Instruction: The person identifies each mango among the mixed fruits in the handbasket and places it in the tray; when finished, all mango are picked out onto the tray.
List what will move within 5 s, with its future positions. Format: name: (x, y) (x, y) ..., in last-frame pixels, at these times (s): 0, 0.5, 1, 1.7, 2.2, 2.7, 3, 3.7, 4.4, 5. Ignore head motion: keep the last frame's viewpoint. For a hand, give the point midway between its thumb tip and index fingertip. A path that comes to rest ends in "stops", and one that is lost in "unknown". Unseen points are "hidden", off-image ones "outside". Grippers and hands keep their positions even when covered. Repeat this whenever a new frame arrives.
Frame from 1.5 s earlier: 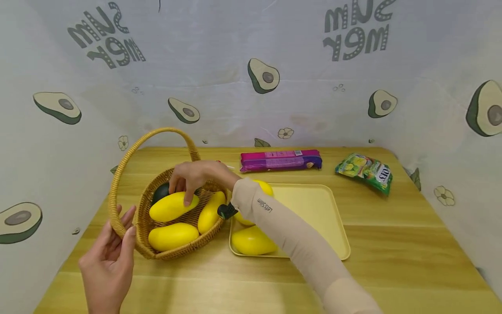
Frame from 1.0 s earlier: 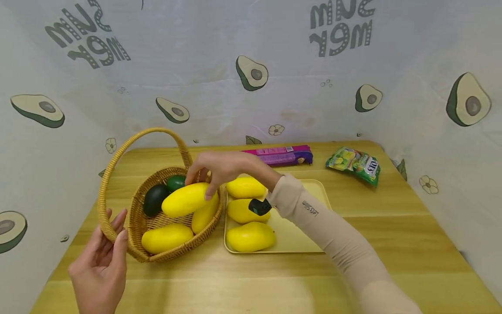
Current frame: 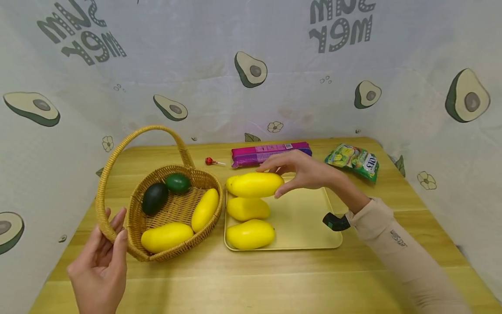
yellow mango: (257, 185) (278, 184) (286, 181) stops
yellow mango: (205, 210) (205, 210) (205, 210) (205, 210) (205, 210) (205, 210) (205, 210) (205, 210) (183, 209) (183, 210)
right hand: (275, 185) (294, 184) (301, 181) (303, 182) (304, 182) (304, 181) (302, 173) (246, 187) (193, 209) (165, 197)

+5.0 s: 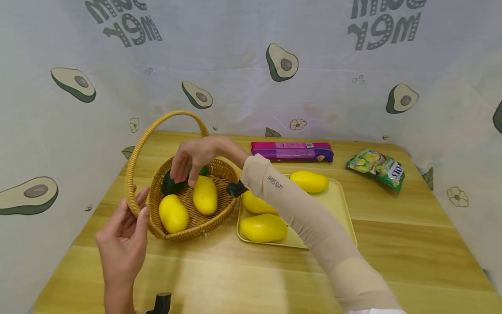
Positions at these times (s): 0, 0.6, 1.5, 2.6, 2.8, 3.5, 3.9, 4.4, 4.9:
yellow mango: (173, 214) (173, 214) (188, 208) (191, 190) (201, 182) (243, 181) (278, 186) (306, 195) (315, 202)
right hand: (187, 182) (179, 193) (185, 201) (191, 182) (200, 175) (248, 171) (287, 178) (319, 189) (329, 198)

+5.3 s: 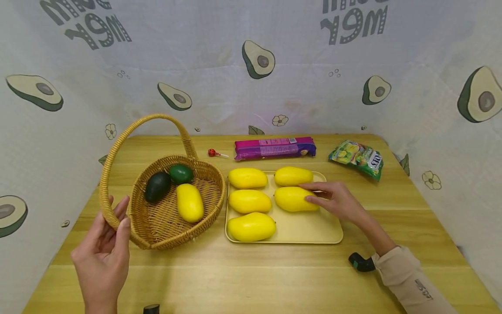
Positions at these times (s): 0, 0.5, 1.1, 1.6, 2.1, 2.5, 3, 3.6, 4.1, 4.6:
yellow mango: (190, 203) (190, 203) (190, 203) (190, 203) (169, 206) stops
right hand: (313, 193) (315, 193) (317, 179) (248, 192) (180, 203) (181, 182) (183, 194) stops

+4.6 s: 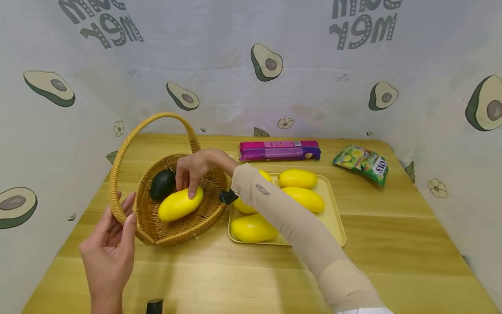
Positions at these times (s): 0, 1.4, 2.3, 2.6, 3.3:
yellow mango: (180, 204) (251, 198) (310, 221) (315, 225) (313, 226)
right hand: (189, 195) (264, 190) (326, 218) (328, 223) (327, 225)

